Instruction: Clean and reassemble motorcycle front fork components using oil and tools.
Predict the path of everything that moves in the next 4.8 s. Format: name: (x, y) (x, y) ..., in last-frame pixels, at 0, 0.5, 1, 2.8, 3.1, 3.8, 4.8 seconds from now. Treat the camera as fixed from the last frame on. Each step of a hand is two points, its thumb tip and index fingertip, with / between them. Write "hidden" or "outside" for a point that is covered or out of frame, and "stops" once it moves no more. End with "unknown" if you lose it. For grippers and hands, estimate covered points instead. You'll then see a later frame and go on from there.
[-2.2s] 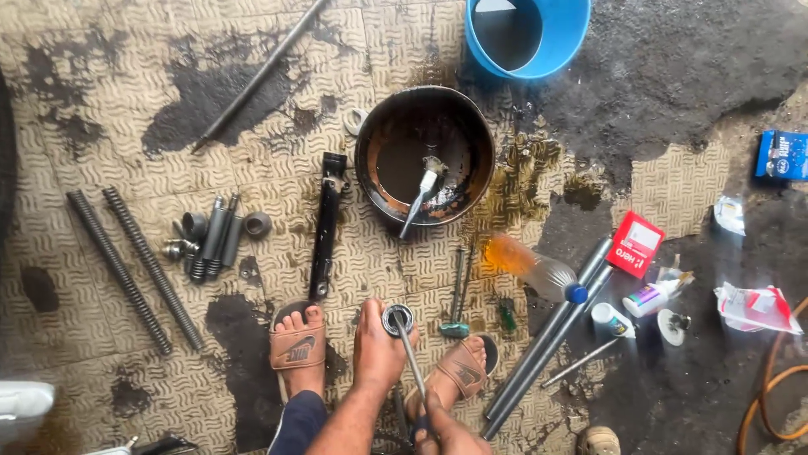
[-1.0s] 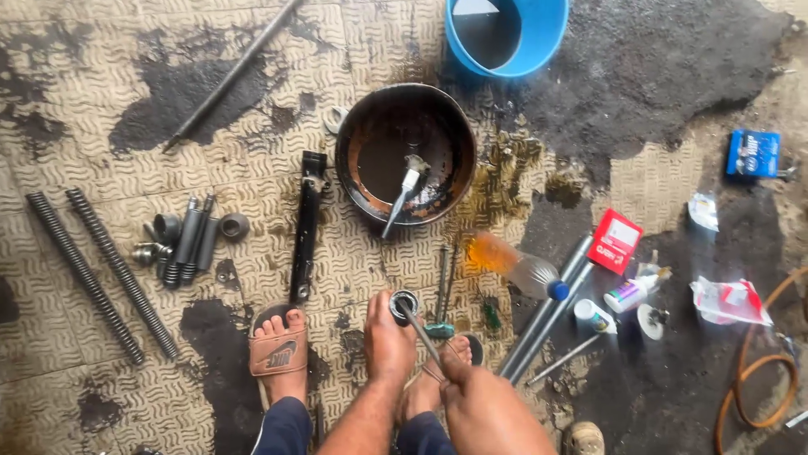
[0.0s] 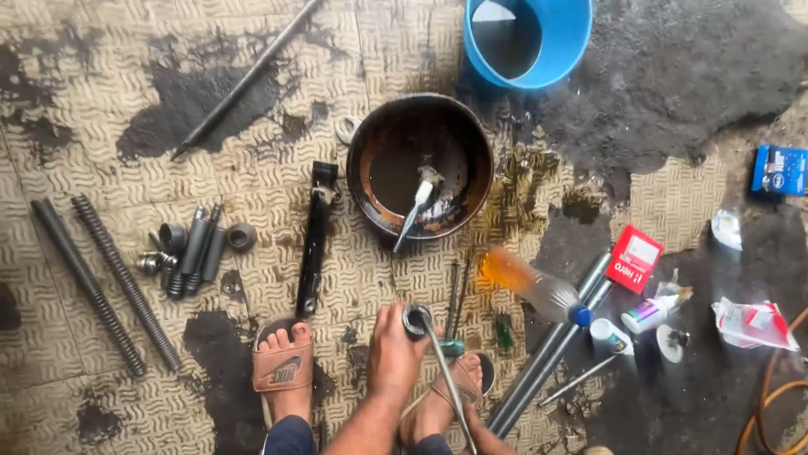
black fork outer tube: (415, 324) (415, 320) (411, 314) outside outside (463, 398) (408, 401)
long screwdriver with green handle: (445, 360) (448, 350) (446, 341) hidden (424, 423) (444, 406) hidden
left hand: (438, 329)/(407, 305) (438, 327)/(402, 302) (433, 326)/(399, 300) outside/(461, 446) outside (440, 388)/(425, 345) (418, 382)/(397, 353)

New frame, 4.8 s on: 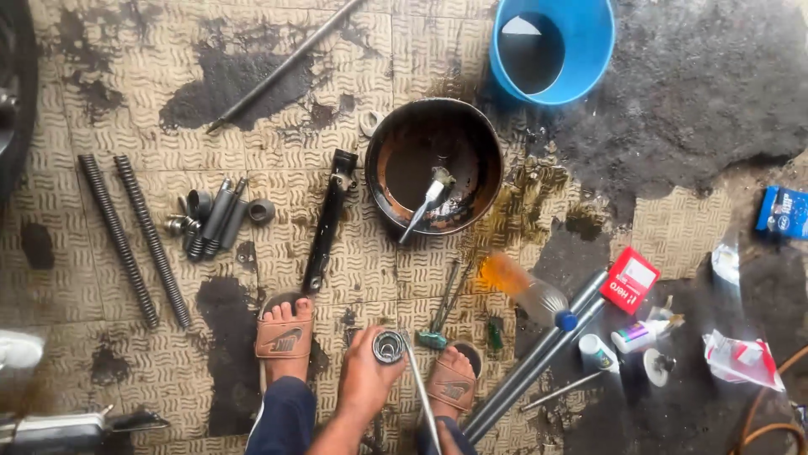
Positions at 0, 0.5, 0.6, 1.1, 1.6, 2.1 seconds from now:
black fork outer tube: (388, 348) (394, 347) (391, 347) (393, 331) (395, 329) (388, 306)
long screwdriver with green handle: hidden hidden hidden (419, 393) (412, 380) (398, 339)
left hand: (405, 356)/(389, 327) (407, 375)/(397, 336) (407, 375)/(398, 335) (405, 361)/(402, 325) (405, 356)/(399, 313) (405, 324)/(390, 292)

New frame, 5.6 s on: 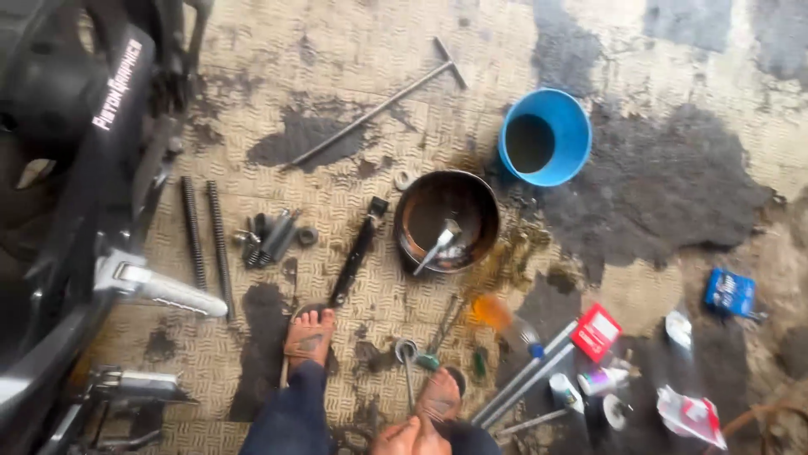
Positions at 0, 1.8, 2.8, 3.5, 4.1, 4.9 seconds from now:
black fork outer tube: (405, 351) (398, 369) (387, 386) stops
long screwdriver with green handle: hidden (451, 347) (429, 379) (418, 381) (420, 377) (412, 373)

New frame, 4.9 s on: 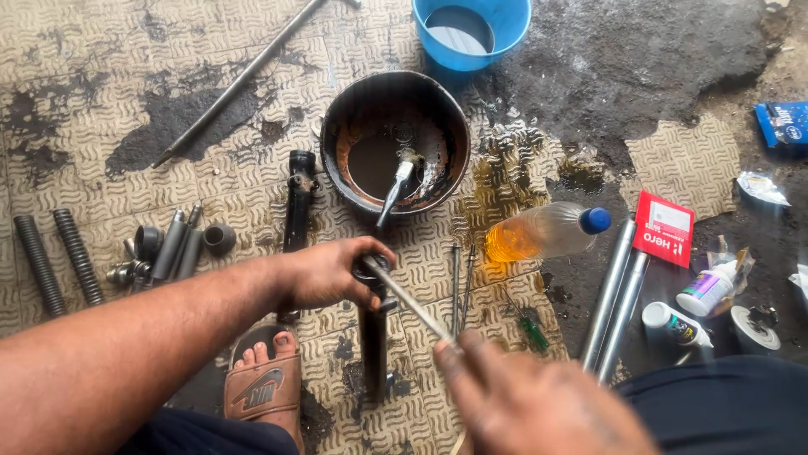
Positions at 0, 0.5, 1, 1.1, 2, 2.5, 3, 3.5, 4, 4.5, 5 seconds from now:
black fork outer tube: (372, 329) (374, 338) (377, 341) (377, 341) (377, 340) (390, 354) (386, 346) (384, 337) (406, 322) (424, 311) (414, 323)
long screwdriver with green handle: (420, 312) (456, 310) (442, 320) (440, 320) (433, 328) (426, 329) (421, 338) (441, 324) (456, 323) (470, 322) (483, 322)
left hand: (373, 309)/(393, 265) (376, 324)/(396, 231) (378, 329)/(406, 236) (377, 330)/(407, 236) (390, 325)/(410, 233) (442, 327)/(447, 280) (411, 343)/(417, 299) (424, 337)/(420, 264) unknown
right hand: (490, 391)/(467, 341) (558, 402)/(527, 340) (528, 396)/(494, 342) (528, 397)/(495, 344) (492, 399)/(477, 350) (446, 388)/(450, 344) (453, 395)/(440, 362) (497, 389)/(490, 340) unknown

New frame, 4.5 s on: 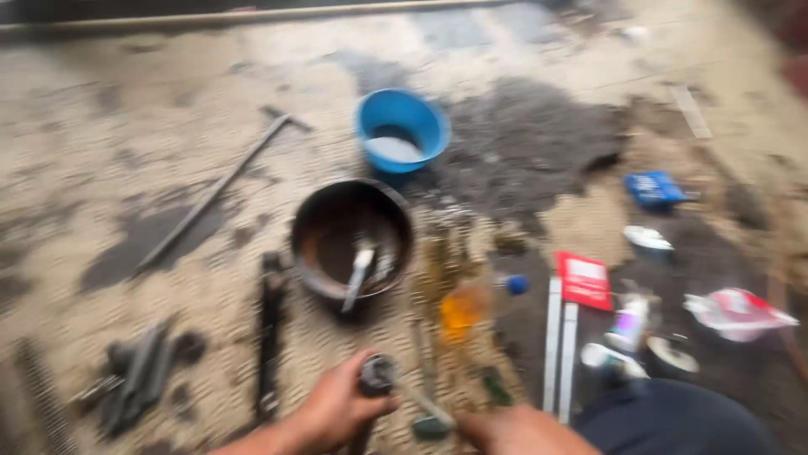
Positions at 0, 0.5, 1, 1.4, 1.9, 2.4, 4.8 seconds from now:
black fork outer tube: (371, 394) (361, 408) (365, 410) (362, 412) (354, 416) (356, 416) (357, 347)
long screwdriver with green handle: (413, 396) (425, 394) (429, 401) (429, 401) (424, 395) (422, 392) (398, 436)
left hand: (395, 404)/(388, 363) (396, 403)/(389, 377) (392, 403)/(389, 365) (391, 400)/(389, 369) (382, 393)/(379, 355) (388, 399)/(385, 373) (381, 342)/(348, 335)

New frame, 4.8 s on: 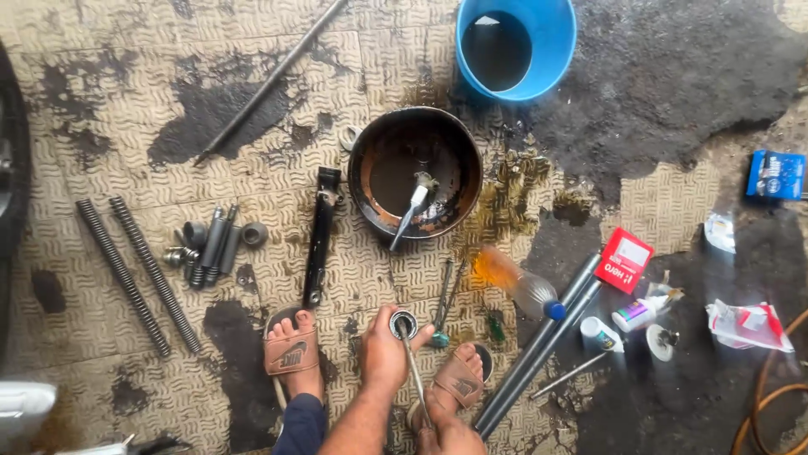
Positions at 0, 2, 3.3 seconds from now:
left hand: (424, 331)/(397, 309) (414, 352)/(412, 322) (411, 349)/(409, 325)
right hand: (423, 431)/(424, 387) (422, 433)/(411, 426) (412, 437)/(411, 415)

